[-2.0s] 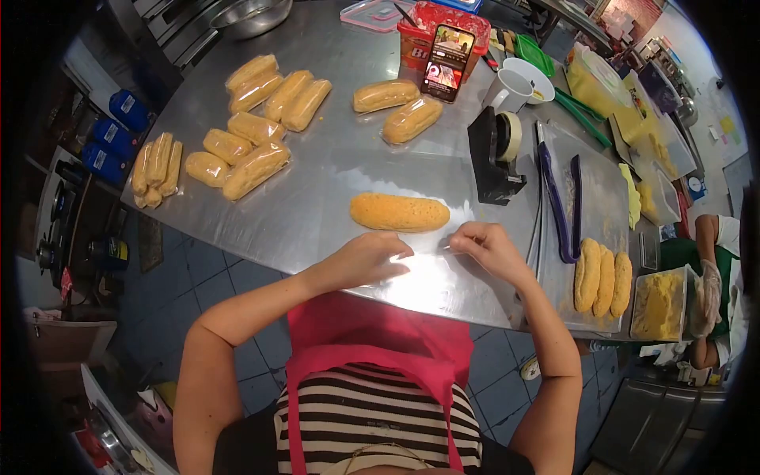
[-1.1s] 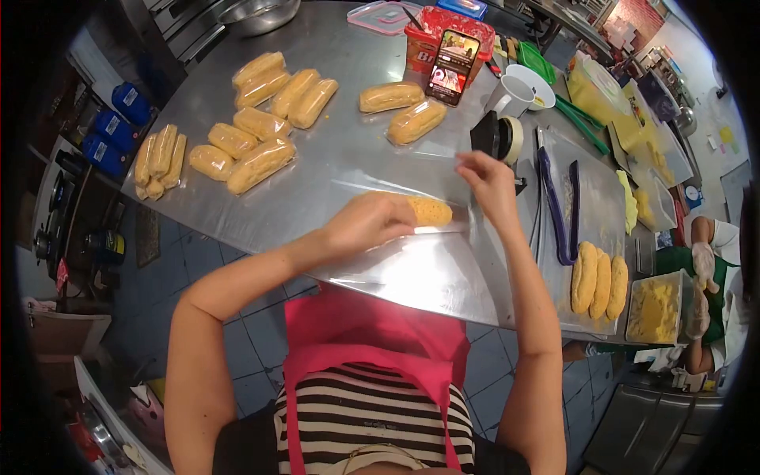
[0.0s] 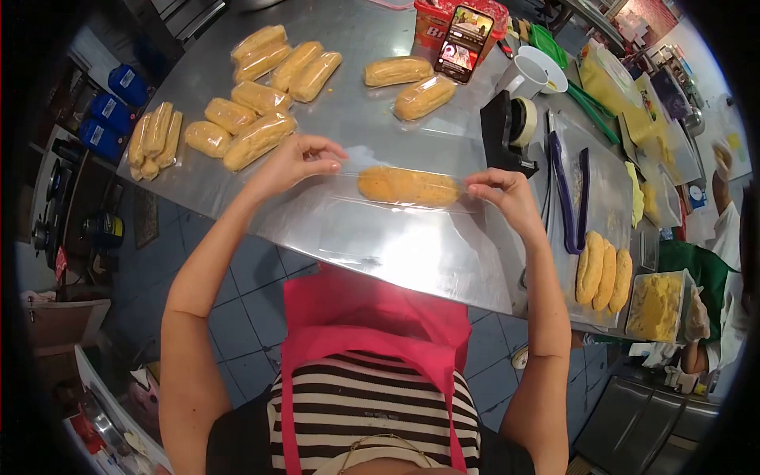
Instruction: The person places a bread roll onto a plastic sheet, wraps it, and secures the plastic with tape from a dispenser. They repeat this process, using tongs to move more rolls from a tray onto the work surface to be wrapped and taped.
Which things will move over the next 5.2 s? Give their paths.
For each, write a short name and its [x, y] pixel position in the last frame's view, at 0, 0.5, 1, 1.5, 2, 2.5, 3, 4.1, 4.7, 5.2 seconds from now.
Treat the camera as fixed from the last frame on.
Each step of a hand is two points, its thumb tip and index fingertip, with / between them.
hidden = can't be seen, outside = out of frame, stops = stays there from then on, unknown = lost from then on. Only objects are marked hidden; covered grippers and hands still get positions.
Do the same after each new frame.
left hand: [338, 170]/[337, 166] [332, 171]/[333, 169] [334, 167]/[339, 161] [335, 177]/[337, 167] [342, 172]/[327, 182] [343, 172]/[333, 167] [349, 180]/[343, 177] stops
right hand: [472, 189]/[470, 186] [476, 202]/[475, 200] [472, 194]/[472, 178] [468, 199]/[467, 189] [473, 196]/[477, 202] [470, 198]/[481, 202] [465, 202]/[466, 201] [465, 215]/[468, 201] [463, 204]/[465, 198] [463, 211]/[462, 206]

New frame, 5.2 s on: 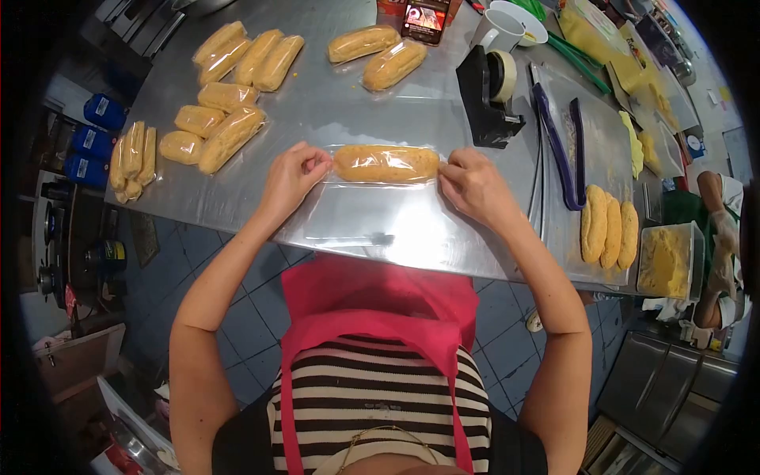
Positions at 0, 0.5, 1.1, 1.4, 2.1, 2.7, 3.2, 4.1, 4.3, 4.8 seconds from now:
left hand: [327, 166]/[323, 163] [319, 175]/[319, 167] [324, 163]/[313, 155] [325, 165]/[325, 160] [325, 166]/[322, 162] [324, 163]/[318, 158] [330, 170]/[338, 170] [334, 171]/[338, 162] [333, 168]/[338, 161] [332, 162]/[335, 154]
right hand: [448, 176]/[446, 171] [448, 167]/[450, 163] [447, 166]/[450, 161] [448, 166]/[449, 159] [446, 166]/[447, 158] [446, 180]/[444, 160] [447, 174]/[443, 150] [433, 165]/[441, 136] [432, 168]/[446, 132] [444, 162]/[451, 135]

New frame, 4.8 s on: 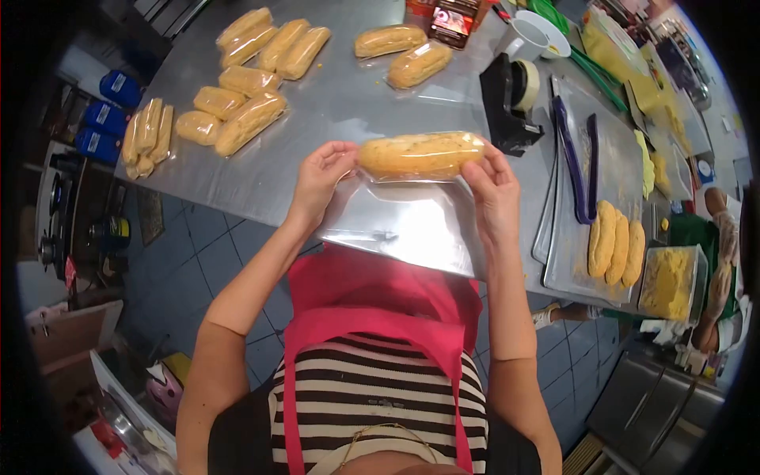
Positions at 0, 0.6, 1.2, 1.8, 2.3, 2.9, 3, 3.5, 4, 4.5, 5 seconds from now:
bread roll: [420, 156] [418, 145] [432, 139] [414, 164] [416, 168] [416, 168] [416, 167] [416, 170] [414, 166] stops
clear plastic sheet: [420, 158] [414, 148] [429, 141] [414, 164] [416, 168] [416, 168] [416, 167] [416, 170] [414, 166] stops
left hand: [352, 154]/[355, 147] [346, 129]/[356, 111] [351, 123]/[377, 141] [398, 124]/[415, 115] [425, 195]/[418, 118] [425, 194]/[418, 119] [425, 194]/[418, 119] [425, 194]/[416, 118] [425, 182]/[418, 117] [423, 188]/[417, 117] [422, 189]/[416, 117]
right hand: [464, 164]/[473, 138] [466, 164]/[456, 151] [480, 151]/[477, 135] [427, 222]/[419, 198] [420, 244]/[417, 207] [540, 113]/[526, 116] [558, 122]/[546, 118] [536, 160]/[539, 160] [419, 204]/[420, 186] [480, 170]/[518, 124] [555, 117]/[538, 119]

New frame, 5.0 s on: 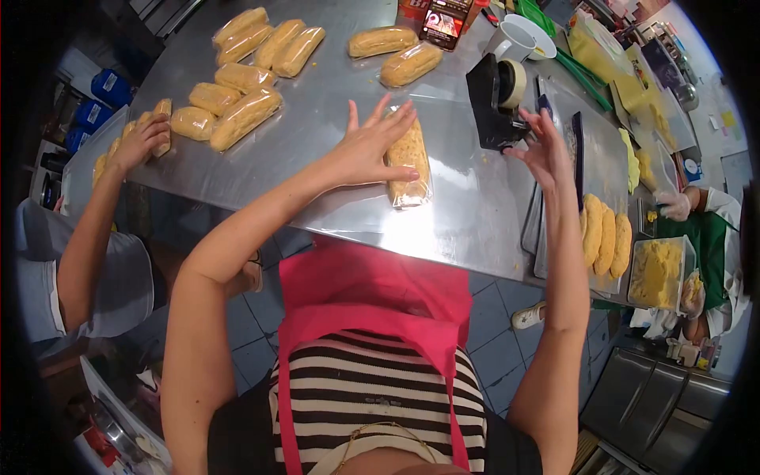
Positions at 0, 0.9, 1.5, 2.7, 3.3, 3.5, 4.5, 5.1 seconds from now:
bread roll: [407, 157] [408, 158] [410, 159] [273, 127] [280, 124] [280, 122] [267, 132] [267, 132]
clear plastic sheet: [407, 157] [408, 158] [410, 159] [273, 127] [280, 124] [280, 122] [267, 132] [267, 132]
bread roll: [591, 230] [591, 230] [591, 230] [591, 230] [591, 230] [591, 230] [404, 155] [400, 153]
purple tongs: [572, 152] [572, 152] [572, 152] [572, 152] [575, 146] [604, 212] [466, 152] [473, 151]
left hand: [415, 182]/[409, 113] [416, 181]/[402, 98] [416, 181]/[398, 109] [271, 145]/[275, 101] [293, 122]/[290, 94] [283, 124]/[284, 101] [332, 162]/[330, 119] [334, 163]/[332, 118]
right hand: [542, 114]/[525, 115] [453, 120]/[449, 115] [406, 124]/[423, 101] [452, 194]/[462, 151] [566, 161]/[591, 157] [596, 229]/[618, 220] [480, 178]/[469, 134] [486, 176]/[474, 129]

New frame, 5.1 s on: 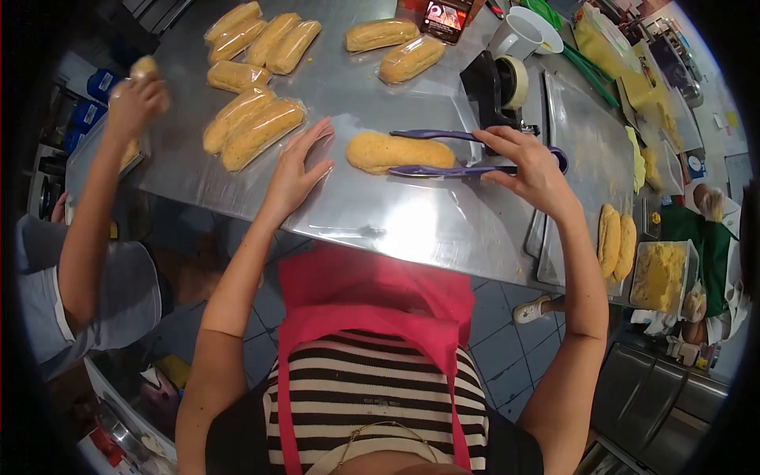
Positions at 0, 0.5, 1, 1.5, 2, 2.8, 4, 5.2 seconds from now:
clear plastic sheet: [395, 170] [395, 170] [395, 170] [395, 170] [395, 170] [403, 174] [410, 169] [413, 152]
purple tongs: [477, 154] [487, 151] [589, 195] stops
black tape dispenser: [495, 96] [495, 96] [495, 96] [529, 111] stops
left hand: [331, 165]/[328, 118] [325, 160]/[324, 118] [299, 141]/[301, 112] [297, 142]/[298, 114] [373, 206]/[384, 196] [390, 230]/[393, 220] [402, 207]/[400, 201] [416, 139]/[408, 135]
right hand: [491, 180]/[479, 131] [502, 179]/[500, 127] [543, 156]/[582, 130] [520, 131]/[558, 114] [467, 241]/[469, 222] [464, 224]/[470, 214] [482, 196]/[478, 200] [472, 142]/[469, 135]

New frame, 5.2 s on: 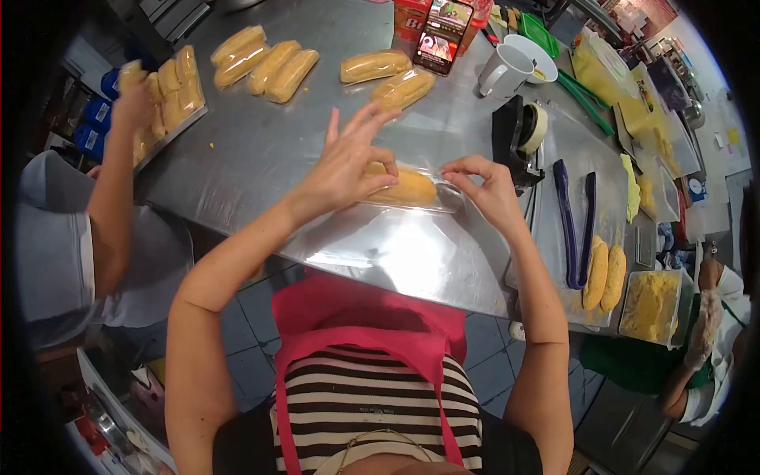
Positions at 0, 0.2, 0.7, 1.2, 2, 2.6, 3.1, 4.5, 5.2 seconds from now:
left hand: [393, 175]/[385, 170] [395, 176]/[389, 169] [388, 168]/[391, 160] [320, 165]/[321, 159] [318, 173]/[318, 167] [320, 186]/[322, 168] [319, 186]/[306, 197] [327, 190]/[321, 188] [328, 189]/[323, 188]
right hand: [450, 177]/[448, 170] [453, 181]/[449, 175] [445, 182]/[442, 169] [450, 180]/[449, 173] [453, 187]/[455, 170] [453, 195]/[454, 181] [454, 191]/[458, 196] [444, 188]/[441, 184] [445, 191]/[442, 184]

